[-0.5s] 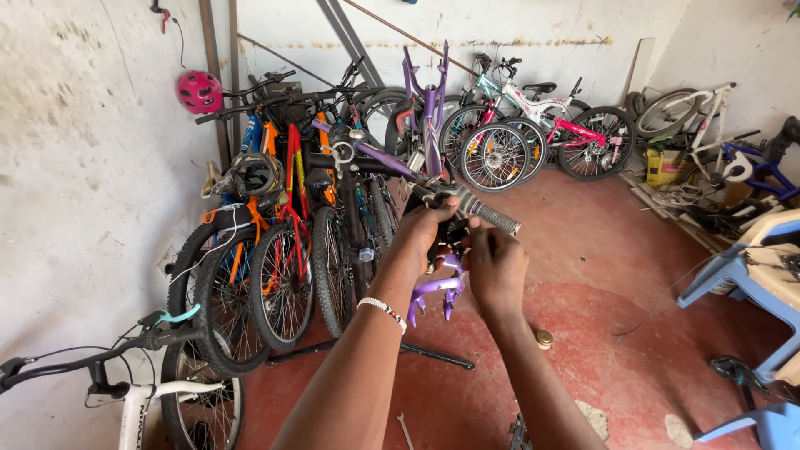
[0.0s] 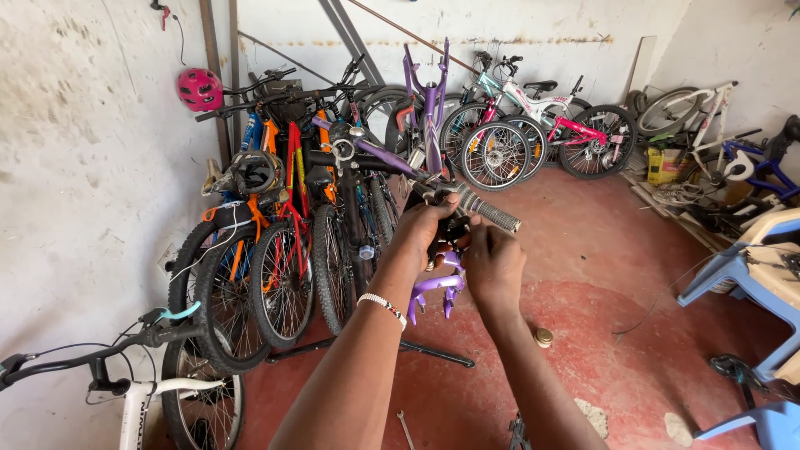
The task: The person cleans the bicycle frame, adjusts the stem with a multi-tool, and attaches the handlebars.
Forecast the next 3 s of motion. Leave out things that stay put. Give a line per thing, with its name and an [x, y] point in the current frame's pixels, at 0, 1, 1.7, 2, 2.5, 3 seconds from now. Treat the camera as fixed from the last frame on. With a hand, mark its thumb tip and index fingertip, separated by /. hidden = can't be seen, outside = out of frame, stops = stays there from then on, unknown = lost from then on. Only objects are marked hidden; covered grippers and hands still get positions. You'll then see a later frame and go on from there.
right hand: [473, 218]/[465, 247] [467, 233]/[479, 236] [465, 232]/[480, 237] [473, 224]/[469, 248] [479, 221]/[467, 252] [483, 235]/[488, 240]

